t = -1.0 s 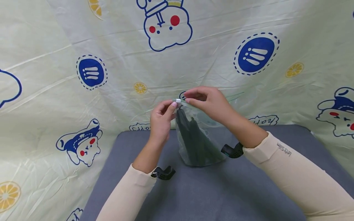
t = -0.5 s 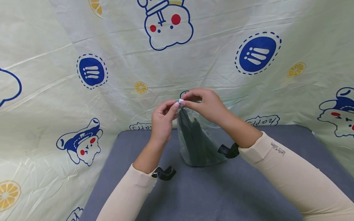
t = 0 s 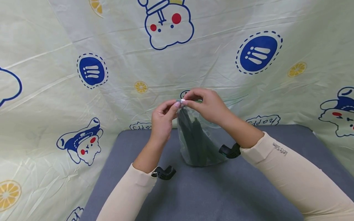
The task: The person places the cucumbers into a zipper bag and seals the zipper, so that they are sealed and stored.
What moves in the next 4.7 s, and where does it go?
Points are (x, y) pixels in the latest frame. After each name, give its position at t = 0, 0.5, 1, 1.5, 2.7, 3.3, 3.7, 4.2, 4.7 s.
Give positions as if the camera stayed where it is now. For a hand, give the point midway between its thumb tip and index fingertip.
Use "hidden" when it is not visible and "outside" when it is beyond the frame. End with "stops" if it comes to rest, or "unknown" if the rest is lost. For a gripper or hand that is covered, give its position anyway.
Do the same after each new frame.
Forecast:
left hand: (185, 103) (183, 103) (181, 104) (179, 105) (175, 106) (171, 106) (170, 106) (168, 107) (166, 107)
right hand: (190, 102) (193, 103) (196, 105) (199, 105) (204, 105) (211, 105) (218, 104) (228, 102) (241, 97)

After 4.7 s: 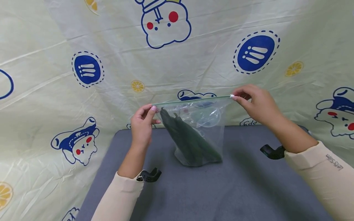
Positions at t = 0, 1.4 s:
left hand: (162, 107) (168, 132)
right hand: (238, 97) (245, 124)

